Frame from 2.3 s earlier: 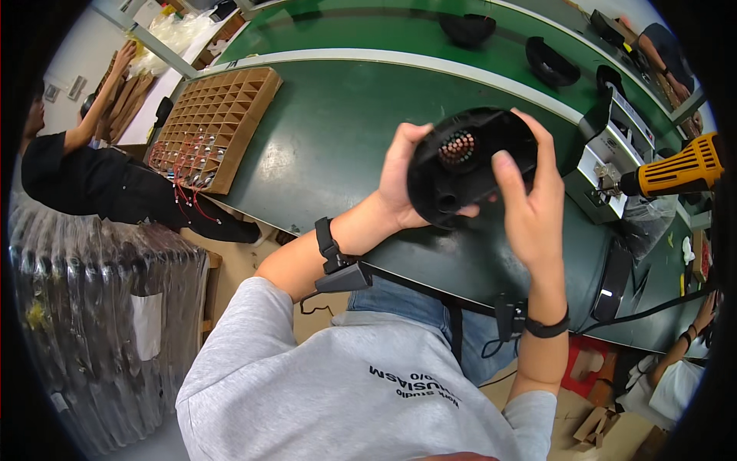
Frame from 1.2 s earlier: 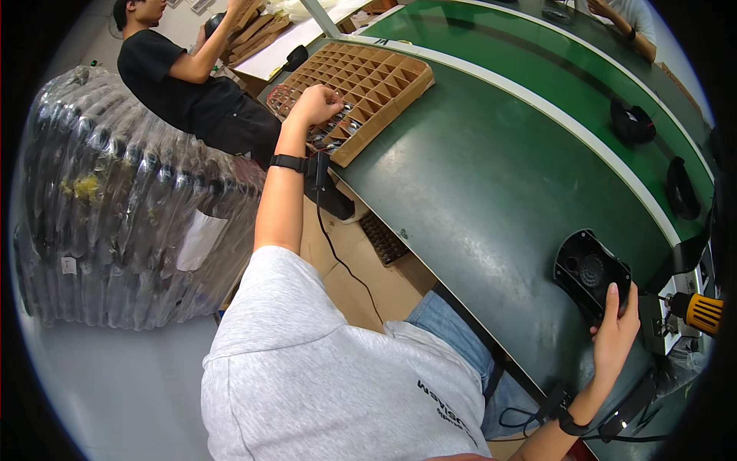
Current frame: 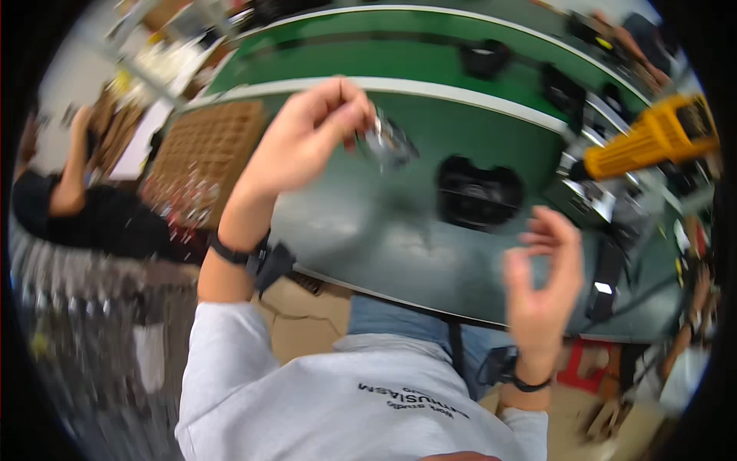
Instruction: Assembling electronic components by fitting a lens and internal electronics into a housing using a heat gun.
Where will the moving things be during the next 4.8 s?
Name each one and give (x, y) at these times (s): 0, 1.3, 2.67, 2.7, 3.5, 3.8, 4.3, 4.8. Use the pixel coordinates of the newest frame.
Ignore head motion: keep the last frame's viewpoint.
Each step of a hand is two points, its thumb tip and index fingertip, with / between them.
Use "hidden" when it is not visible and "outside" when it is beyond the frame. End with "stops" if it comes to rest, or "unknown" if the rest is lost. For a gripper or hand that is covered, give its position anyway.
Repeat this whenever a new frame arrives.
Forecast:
black plastic speaker housing: (478, 194) (502, 262) (513, 263) stops
round silver speaker driver with red wire: (388, 141) (571, 262) (523, 259) (526, 258) (517, 255) (515, 258) (517, 263) (522, 265)
left hand: (358, 107)/(364, 116) (474, 278)/(481, 238) (481, 286)/(519, 231) (481, 287)/(519, 231) (482, 288)/(519, 231) (482, 289)/(520, 232) stops
right hand: (505, 252)/(540, 203) (553, 281)/(572, 253) (545, 258)/(542, 249) (546, 256)/(543, 246) (516, 265)/(532, 255) (515, 262)/(534, 257) (513, 269)/(535, 264) (518, 273)/(537, 270)

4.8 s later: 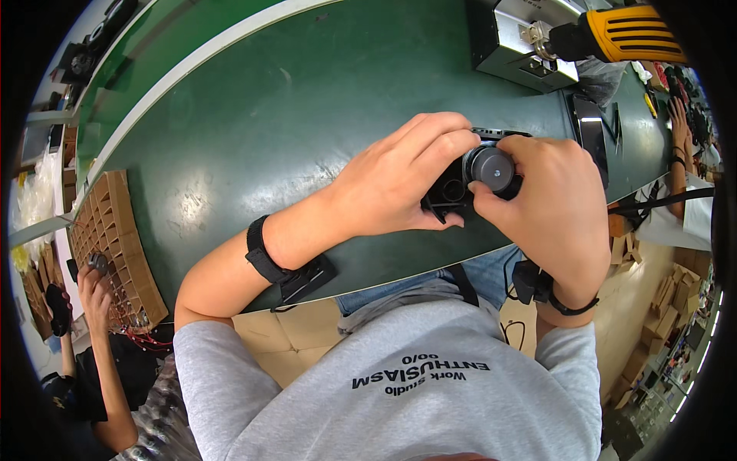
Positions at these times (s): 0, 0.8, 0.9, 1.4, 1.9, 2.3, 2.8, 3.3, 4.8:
round silver speaker driver with red wire: (489, 168) (479, 164) (478, 164) (479, 165) (477, 161) (473, 164) (478, 162) (478, 168) (480, 161)
left hand: (453, 216)/(475, 138) (450, 221)/(472, 136) (450, 221)/(471, 135) (448, 220)/(474, 149) (448, 218)/(471, 162) (446, 217)/(470, 163) (449, 217)/(471, 161) (447, 211)/(476, 138) (449, 214)/(475, 121)
right hand: (490, 182)/(511, 167) (472, 180)/(492, 151) (474, 178)/(494, 151) (475, 181)/(493, 156) (483, 175)/(492, 152) (664, 133)/(655, 94) (499, 177)/(501, 153) (488, 185)/(492, 153) (470, 170)/(502, 166)

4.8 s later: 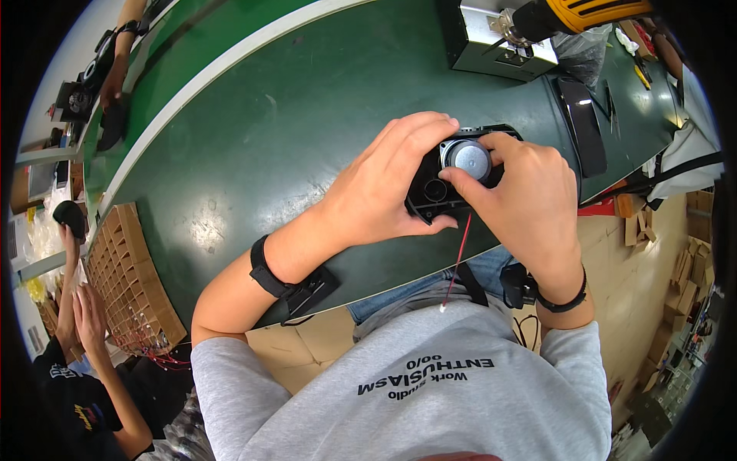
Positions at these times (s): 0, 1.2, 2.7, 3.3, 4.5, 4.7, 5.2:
yellow electric screwdriver: (582, 13) (582, 13) hidden hidden (534, 22) (633, 41) hidden
left hand: (444, 216)/(453, 122) (444, 217)/(458, 129) (438, 218)/(460, 167) (442, 217)/(462, 165) (447, 214)/(469, 175) (446, 214)/(470, 183) (455, 208)/(468, 188)
right hand: (458, 171)/(490, 163) (463, 174)/(485, 149) (501, 172)/(484, 146) (496, 177)/(465, 143) unknown

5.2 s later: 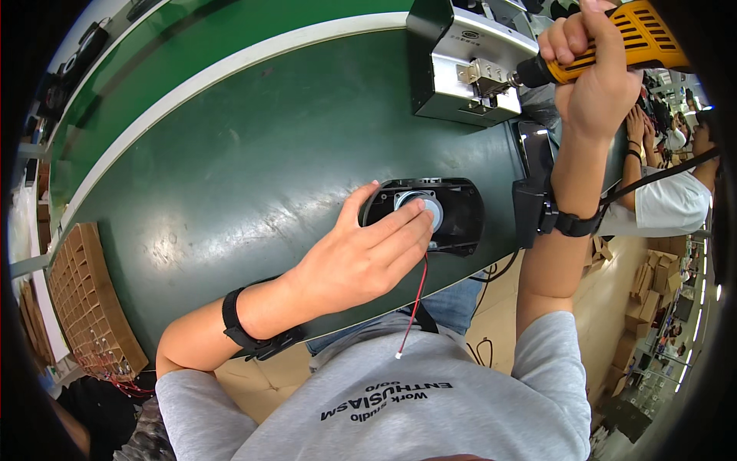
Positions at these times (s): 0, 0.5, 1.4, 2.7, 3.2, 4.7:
black plastic speaker housing: (425, 217) (430, 216) (435, 212) (433, 215) (387, 216) (408, 196)
round silver speaker driver with red wire: (421, 213) (426, 210) (432, 210) (429, 209) hidden (403, 194)
yellow electric screwdriver: (610, 46) (605, 151) (518, 187) (491, 174) (450, 116) (595, 63)
left hand: (407, 250)/(420, 233) (414, 246)/(422, 232) (419, 251)/(424, 232) (415, 254)/(419, 235) (391, 254)/(414, 221) (388, 238)/(411, 209)
right hand: (602, 8)/(598, 17) (693, 155)/(667, 71) (569, 203)/(527, 106) (506, 207)/(492, 121) (371, 161)/(385, 101) (598, 14)/(595, 15)

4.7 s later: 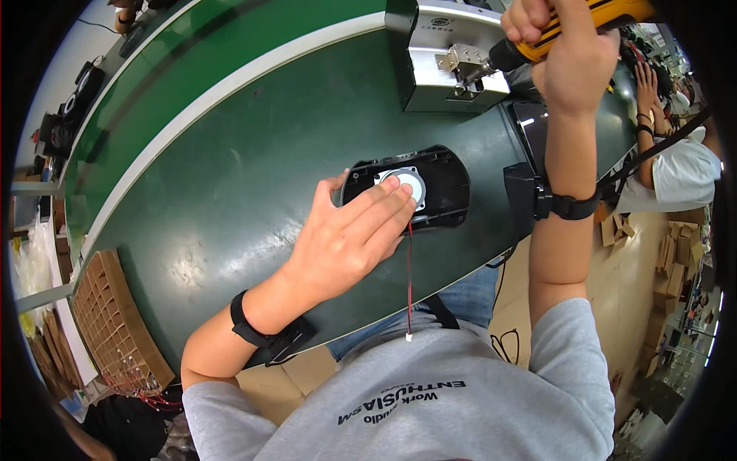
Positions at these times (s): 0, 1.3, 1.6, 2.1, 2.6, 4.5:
black plastic speaker housing: (408, 190) (404, 184) (403, 183) (403, 181) (347, 131) outside
round silver speaker driver with red wire: (402, 189) (402, 181) (402, 182) (401, 179) (345, 127) outside
yellow electric screwdriver: (570, 23) (504, 183) (498, 187) (461, 164) hidden (601, 21)
left hand: (394, 235)/(410, 203) (406, 217)/(413, 205) (405, 218)/(413, 204) (404, 217)/(414, 202) (342, 194)/(346, 148) (346, 53)/(343, 75)
right hand: outside (598, 217)/(540, 124) (588, 213)/(533, 129) (531, 203)/(511, 138) (577, 74)/(577, 34) (352, 88)/(343, 69)

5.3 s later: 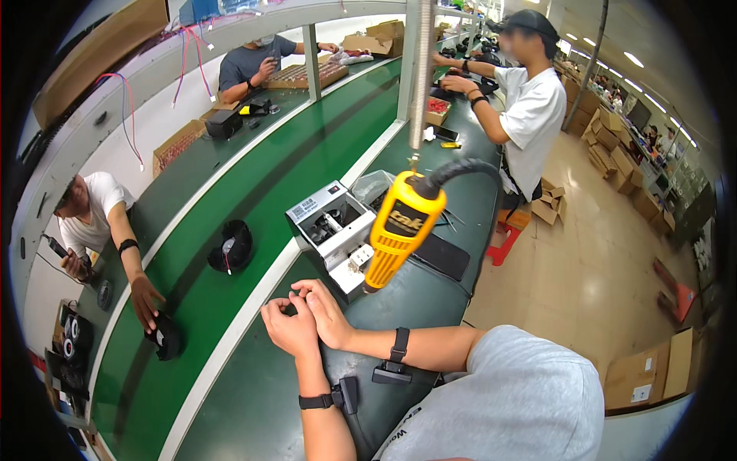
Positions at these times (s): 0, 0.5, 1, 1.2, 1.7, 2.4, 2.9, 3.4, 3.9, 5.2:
left hand: (293, 295)/(289, 306) (294, 301)/(294, 316) (302, 290)/(300, 301) (302, 288)/(300, 301) (304, 289)/(301, 301) (304, 287)/(303, 299) (290, 298)/(290, 323) (278, 318)/(320, 347) (308, 300)/(328, 337) (265, 305)/(309, 328)
right hand: (309, 293)/(296, 287) (303, 300)/(291, 297) (313, 283)/(304, 282) (315, 282)/(306, 280) (313, 285)/(305, 282) (313, 278)/(306, 276) (294, 295)/(298, 299) (291, 281)/(276, 327) (304, 273)/(297, 317) (278, 344)/(312, 379)

